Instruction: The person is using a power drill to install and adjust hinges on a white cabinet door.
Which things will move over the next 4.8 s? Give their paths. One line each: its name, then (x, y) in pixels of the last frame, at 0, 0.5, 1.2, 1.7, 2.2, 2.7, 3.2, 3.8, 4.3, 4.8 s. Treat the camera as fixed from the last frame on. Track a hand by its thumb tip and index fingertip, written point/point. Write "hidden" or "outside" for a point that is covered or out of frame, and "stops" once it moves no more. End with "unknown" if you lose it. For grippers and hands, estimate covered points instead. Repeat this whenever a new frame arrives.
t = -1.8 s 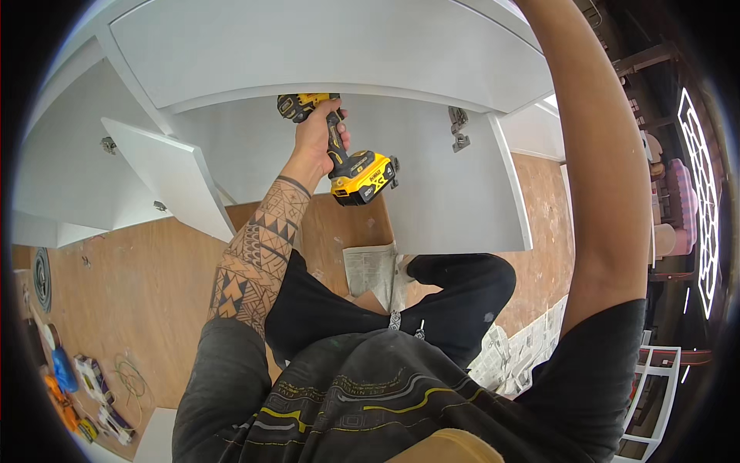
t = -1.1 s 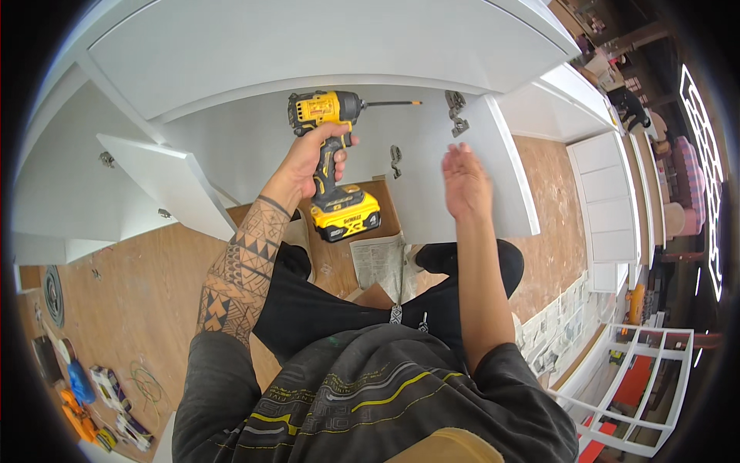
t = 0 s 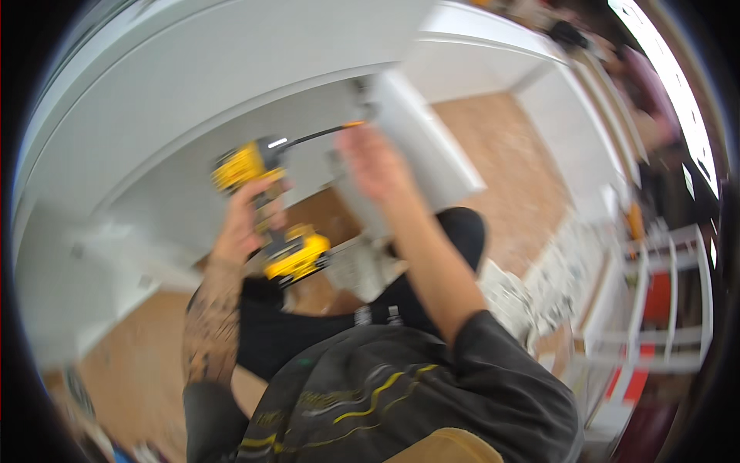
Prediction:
yellow and black cordless drill: (268, 212) (256, 211) (283, 226) (286, 228) (287, 220) (289, 216) stops
white cabinet door: (422, 150) (422, 150) (392, 166) (396, 168) (399, 171) (397, 171) (395, 170) (395, 168) (393, 168) (387, 164)
left hand: (263, 182)/(284, 188) (250, 175)/(266, 181) (276, 204)/(286, 208) (280, 207)/(291, 213) (284, 197)/(293, 204) (288, 193)/(296, 200) stops
right hand: (363, 128)/(352, 126) (348, 257)/(355, 255) (378, 236)/(385, 227) (385, 232)/(392, 225) stops

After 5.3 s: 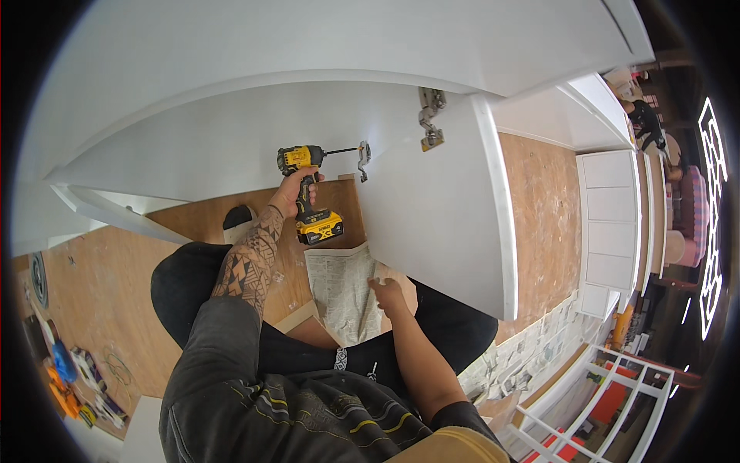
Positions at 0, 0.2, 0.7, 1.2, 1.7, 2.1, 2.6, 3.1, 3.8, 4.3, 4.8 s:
yellow and black cordless drill: (306, 192) (305, 187) (316, 178) (291, 191) (280, 207) (315, 184) (347, 169) (322, 160) (317, 195) (337, 174) (333, 150)
left hand: (317, 168)/(322, 178) (323, 167)/(322, 173) (336, 165)/(327, 173) (314, 185)/(302, 189) (308, 187)/(305, 181) (345, 186)/(339, 173) (362, 179)/(354, 170) (355, 165)/(356, 147) (342, 204)/(331, 192) (364, 182)/(346, 173) (366, 148)/(358, 140)
right hand: (369, 279)/(378, 281) (345, 278)/(354, 272) (337, 276)/(348, 264) (329, 270)/(340, 259) (328, 255)/(335, 245) (416, 123)/(387, 111) (407, 113)/(401, 104) (399, 99)/(387, 93) (364, 157)/(350, 146) (422, 123)/(387, 119) (428, 104)/(384, 98)

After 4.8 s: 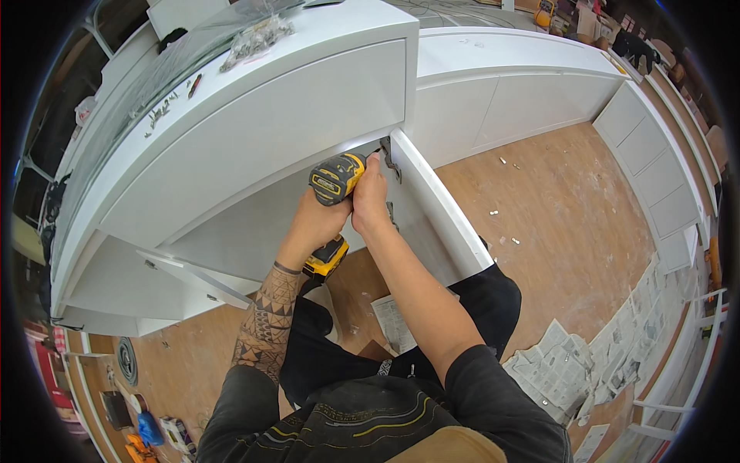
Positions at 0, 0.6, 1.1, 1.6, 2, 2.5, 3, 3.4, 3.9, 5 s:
yellow and black cordless drill: (333, 206) (324, 283) (307, 269) (308, 280) (311, 280) (316, 286) (326, 287) (338, 257) (354, 258) (359, 259)
left hand: (348, 197)/(346, 195) (341, 275)/(331, 286) (316, 255)/(314, 263) (309, 265)/(310, 269) (316, 266)/(317, 272) (320, 272)/(321, 278) (330, 271)/(331, 275) (343, 241)/(344, 244) (358, 242)/(361, 246) (362, 244)/(365, 249)
right hand: (378, 155)/(351, 165) (364, 252)/(346, 261) (409, 273)/(403, 270) (393, 307)/(401, 300) (397, 312)/(405, 302) (394, 311)/(401, 303) (389, 310)/(392, 300) (439, 63)/(438, 44) outside outside

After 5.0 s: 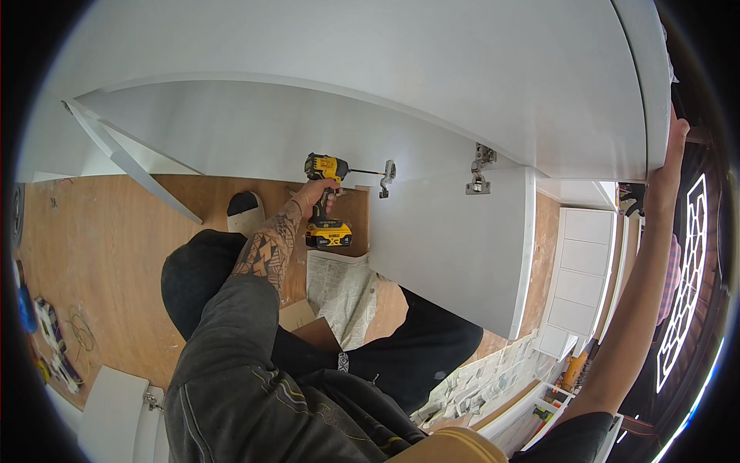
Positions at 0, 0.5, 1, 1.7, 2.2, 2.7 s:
yellow and black cordless drill: (325, 199) (325, 198) (333, 177) (358, 168) (358, 167) (320, 156)
left hand: (338, 186)/(338, 192) (337, 183)/(339, 191) (345, 159)/(354, 164) (380, 158)/(387, 154) (381, 161)/(384, 159) (333, 143)/(343, 144)
right hand: (683, 126)/(666, 98) (683, 125)/(661, 101) (668, 113)/(652, 94) (664, 104)/(652, 97) (665, 102)/(654, 94) (641, 80)/(639, 78)

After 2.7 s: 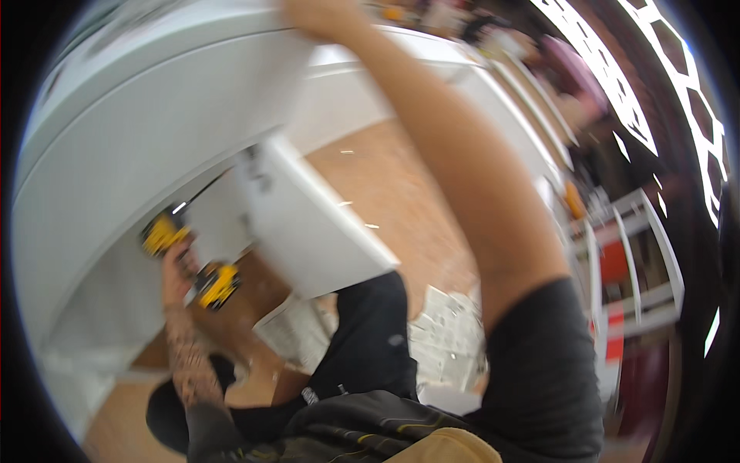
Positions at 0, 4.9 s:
yellow and black cordless drill: (187, 257) (258, 376)
left hand: (186, 241)/(196, 234) (173, 314)/(174, 318)

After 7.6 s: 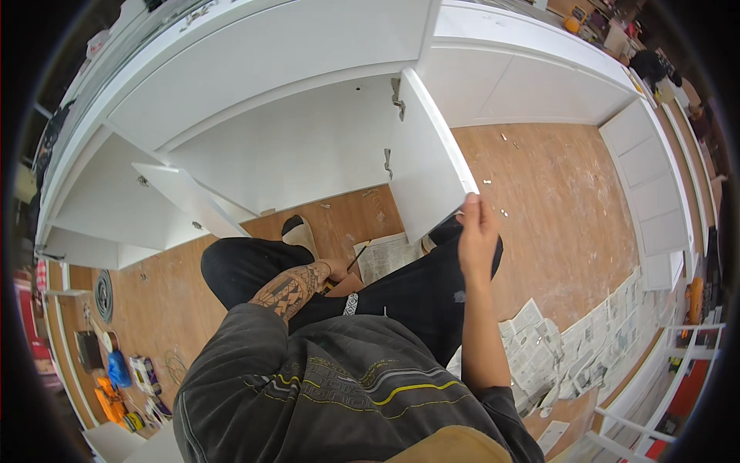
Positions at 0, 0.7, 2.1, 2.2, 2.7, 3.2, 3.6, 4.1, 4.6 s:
yellow and black cordless drill: (332, 280) (310, 282) (326, 283) stops
white cabinet door: (425, 162) (353, 155) (328, 129) stops
left hand: (346, 284)/(337, 276) (311, 257)/(309, 246) (282, 143)/(277, 152) (282, 143)/(276, 153) (288, 147)/(275, 141) (289, 153)/(276, 144) (291, 154)/(277, 143) (287, 152)/(269, 141) (288, 151)/(272, 140)
right hand: (457, 191)/(452, 194) (307, 217)/(324, 182) (353, 251)/(364, 246) (353, 250)/(364, 246) (347, 251)/(358, 244) stops

